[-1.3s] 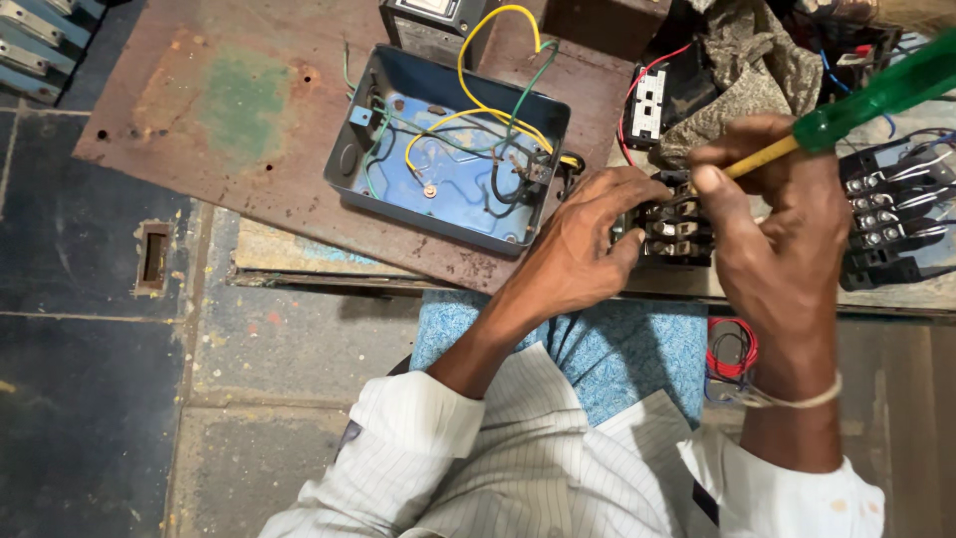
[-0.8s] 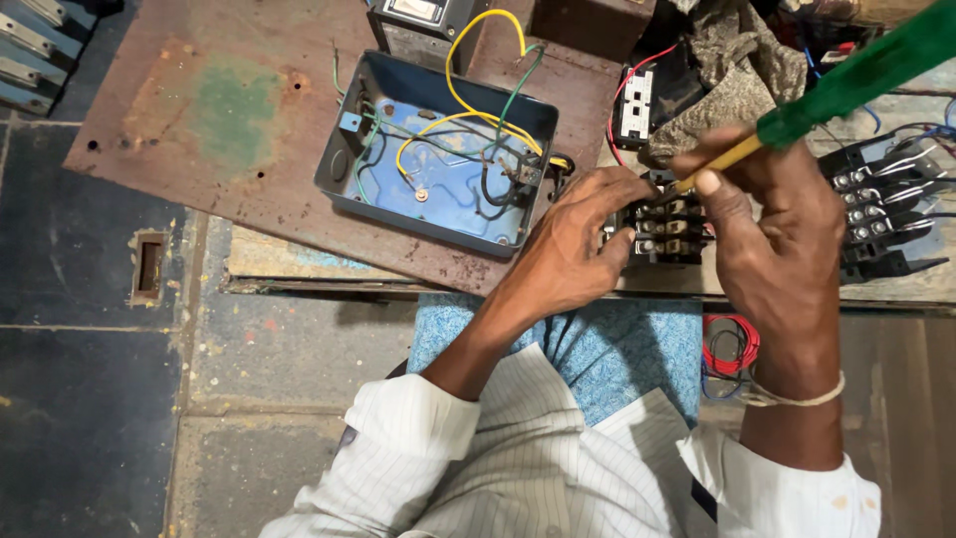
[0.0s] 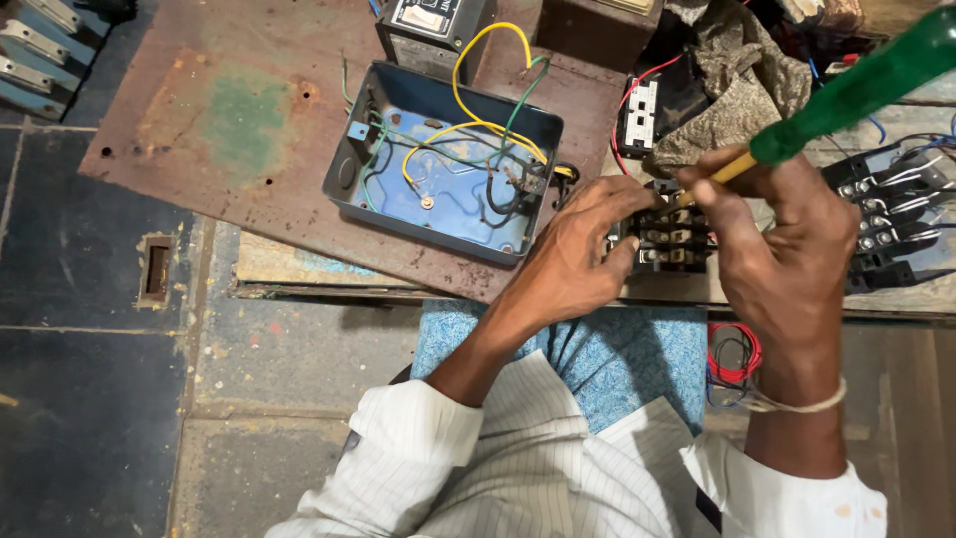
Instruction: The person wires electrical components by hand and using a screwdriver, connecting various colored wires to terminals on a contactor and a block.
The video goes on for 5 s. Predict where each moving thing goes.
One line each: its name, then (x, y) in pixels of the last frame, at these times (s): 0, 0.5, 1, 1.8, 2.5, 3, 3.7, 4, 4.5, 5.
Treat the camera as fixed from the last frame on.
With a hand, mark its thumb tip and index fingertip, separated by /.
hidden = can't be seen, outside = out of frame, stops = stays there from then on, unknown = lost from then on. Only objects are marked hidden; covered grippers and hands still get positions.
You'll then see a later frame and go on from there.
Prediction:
green-handled screwdriver with yellow shaft: (786, 138) (794, 143) (784, 144) (792, 164) (805, 160) (798, 156) (821, 183) (812, 201) (809, 205) (804, 210)
left hand: (630, 246)/(652, 199) (631, 248)/(655, 204) (631, 254)/(657, 209) (629, 255)/(654, 212) (619, 256)/(644, 199) (616, 260)/(642, 210) (614, 260)/(634, 210) stops
right hand: (703, 185)/(708, 160) (693, 163)/(718, 160) (680, 170)/(729, 158) (686, 178)/(709, 177) (687, 181)/(698, 163) (689, 184)/(705, 187) (730, 200)/(751, 197) (725, 201)/(747, 202) (714, 210)/(722, 210) (706, 215)/(717, 215)

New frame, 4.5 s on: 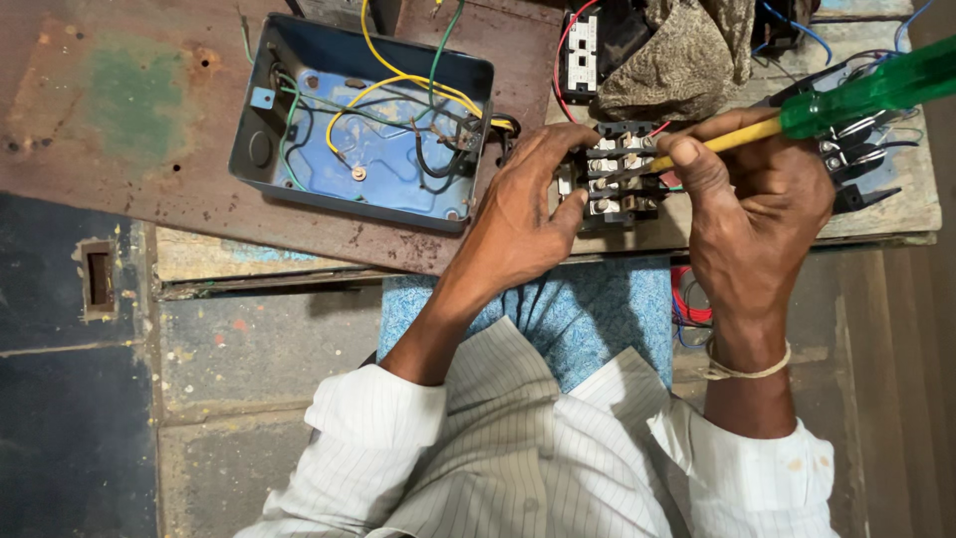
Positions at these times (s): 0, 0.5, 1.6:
right hand: (680, 137)/(689, 136) (672, 144)/(684, 142) (671, 158)/(671, 105)

